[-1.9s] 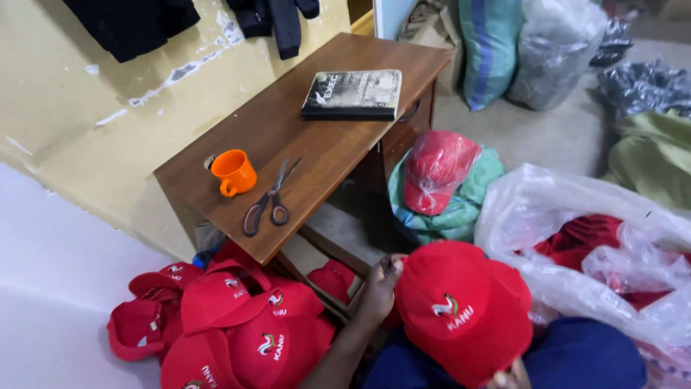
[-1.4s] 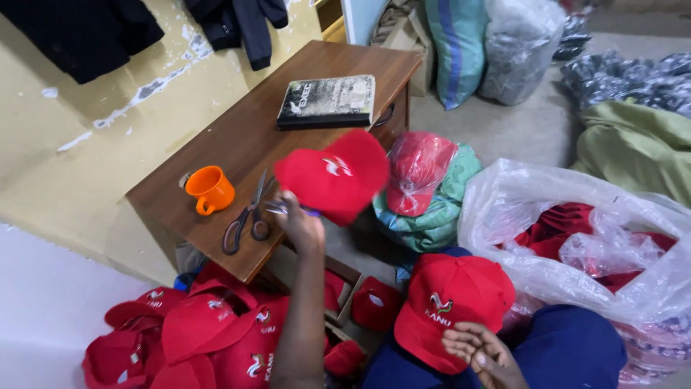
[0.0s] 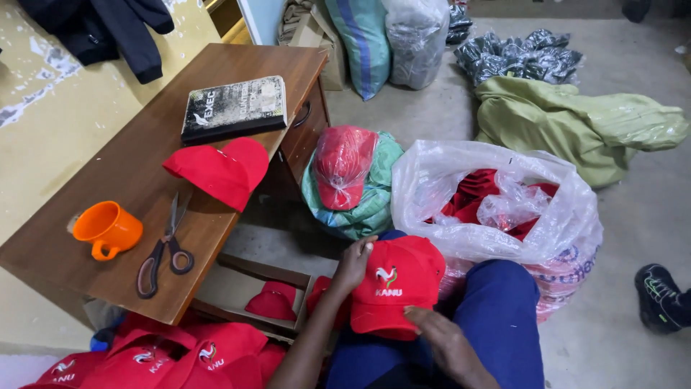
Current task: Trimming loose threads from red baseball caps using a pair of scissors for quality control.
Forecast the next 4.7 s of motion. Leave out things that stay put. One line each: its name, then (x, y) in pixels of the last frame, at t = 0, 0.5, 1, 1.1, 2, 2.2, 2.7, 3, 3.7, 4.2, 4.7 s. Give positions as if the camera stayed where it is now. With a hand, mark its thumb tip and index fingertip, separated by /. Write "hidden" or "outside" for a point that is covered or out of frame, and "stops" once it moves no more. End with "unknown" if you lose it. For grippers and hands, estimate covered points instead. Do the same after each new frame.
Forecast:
red KANU baseball cap: (396, 283) (420, 281) (426, 285) (421, 287) (407, 292) (407, 294) (407, 294) (408, 294) stops
small purple thread snips: hidden (359, 257) (357, 268) (355, 268) (385, 302) (387, 301) (391, 299) (391, 297) (392, 296) (395, 301) (398, 300)
left hand: (370, 242)/(376, 237) (365, 252)/(366, 242) (374, 279)/(377, 267) (375, 282)/(376, 271) (383, 310)/(388, 286) (384, 309)/(388, 286) (388, 310)/(392, 286) (375, 302)/(391, 285) (375, 299)/(391, 284) (392, 314)/(402, 298) (393, 314)/(403, 299)
right hand: (424, 331)/(408, 315) (472, 295)/(458, 275) (481, 311)/(446, 292) (466, 306)/(439, 282) (432, 303)/(421, 282) (430, 304)/(421, 281) (428, 304)/(422, 281) (430, 307)/(422, 284) (435, 305)/(421, 282) (448, 303)/(417, 289) (447, 301)/(416, 288)

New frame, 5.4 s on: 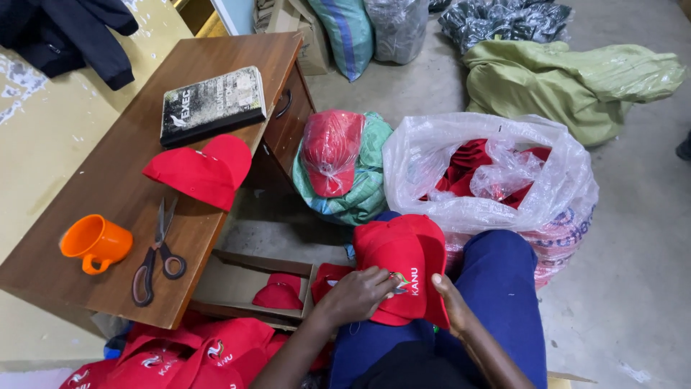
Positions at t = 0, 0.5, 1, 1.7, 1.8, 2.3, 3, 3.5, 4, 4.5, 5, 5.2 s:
small purple thread snips: (393, 280) (395, 278) (395, 278) (399, 289) (400, 289) (403, 293) (402, 297) (402, 292) (402, 290) (399, 286) stops
left hand: (391, 294)/(400, 278) (385, 288)/(402, 278) (381, 288)/(401, 274) (406, 300)/(406, 283) (407, 300)/(407, 284) (406, 299)/(406, 284) (404, 300)/(404, 287) (406, 296)/(405, 286) (405, 295)/(404, 280) (406, 294)/(406, 281) (405, 292)/(407, 279) (400, 292)/(406, 281)
right hand: (433, 274)/(405, 265) (437, 272)/(407, 265) (439, 276)/(411, 267) (435, 284)/(415, 267) (434, 285)/(415, 268) (432, 285)/(415, 269) (432, 284)/(413, 269) (432, 286)/(413, 270) (434, 295)/(416, 267) stops

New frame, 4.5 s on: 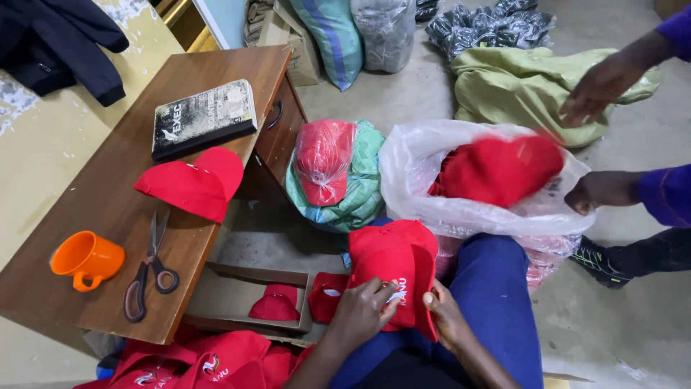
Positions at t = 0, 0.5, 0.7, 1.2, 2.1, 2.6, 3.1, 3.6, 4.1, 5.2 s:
red KANU baseball cap: (395, 279) (395, 279) (395, 279) (397, 276) (398, 279) (398, 280) (397, 279) (398, 279) (398, 279) (413, 273)
small purple thread snips: (392, 290) (394, 286) (393, 287) (394, 283) (398, 294) (402, 295) (402, 294) (401, 293) (400, 292) (353, 246)
left hand: (399, 298)/(399, 284) (397, 295)/(399, 283) (393, 296)/(399, 285) (387, 294)/(398, 277) (405, 307)/(405, 289) (408, 306)/(408, 290) (405, 306)/(408, 291) (408, 302)/(409, 288) (407, 303)/(404, 288) (359, 248)/(357, 229)
right hand: (427, 296)/(408, 272) (427, 296)/(407, 272) (428, 296)/(408, 273) (429, 294)/(407, 269) (435, 270)/(408, 262) (436, 269)/(413, 262) (437, 270)/(412, 263) (435, 269)/(411, 262) (438, 268)/(413, 261) (459, 290)/(436, 274)

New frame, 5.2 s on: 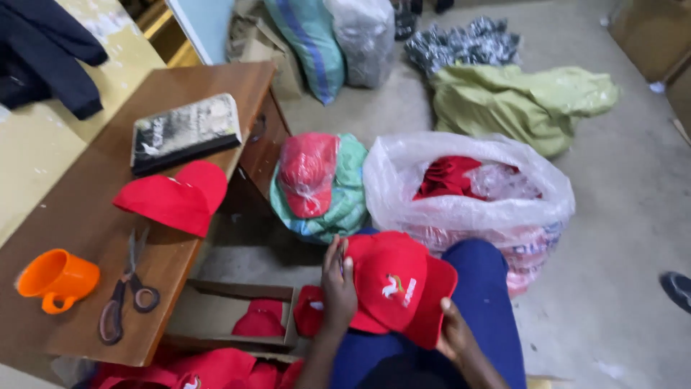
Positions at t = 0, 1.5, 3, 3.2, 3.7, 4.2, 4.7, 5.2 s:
red KANU baseball cap: (399, 286) (489, 277) (429, 307) (427, 317) (433, 313) (465, 289) (470, 270) (470, 266)
red KANU baseball cap: (360, 244) (360, 244) (360, 244) (360, 244) (360, 244) (360, 244) (360, 244) (383, 244)
small purple thread snips: (341, 259) (357, 304) (408, 307) (413, 317) (404, 335) (395, 315) (379, 307) hidden
left hand: (347, 262)/(345, 242) (356, 307)/(358, 299) (435, 308)/(422, 307) (438, 321)/(427, 321) (426, 339)/(419, 335) (401, 334)/(400, 293) (375, 303)/(373, 299) (368, 280)/(361, 282)
right hand: (445, 303)/(422, 287) (497, 320)/(500, 300) (450, 301)/(456, 294) (439, 317)/(469, 275) (439, 304)/(475, 289) (485, 314)/(484, 294) (454, 296)/(449, 286) (460, 293)/(444, 277)

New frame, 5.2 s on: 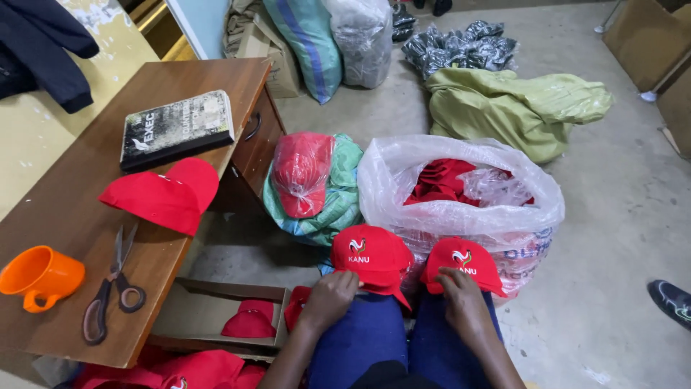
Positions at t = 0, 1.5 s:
red KANU baseball cap: (370, 258) (415, 280)
left hand: (359, 282)/(352, 284) (365, 283)/(363, 257)

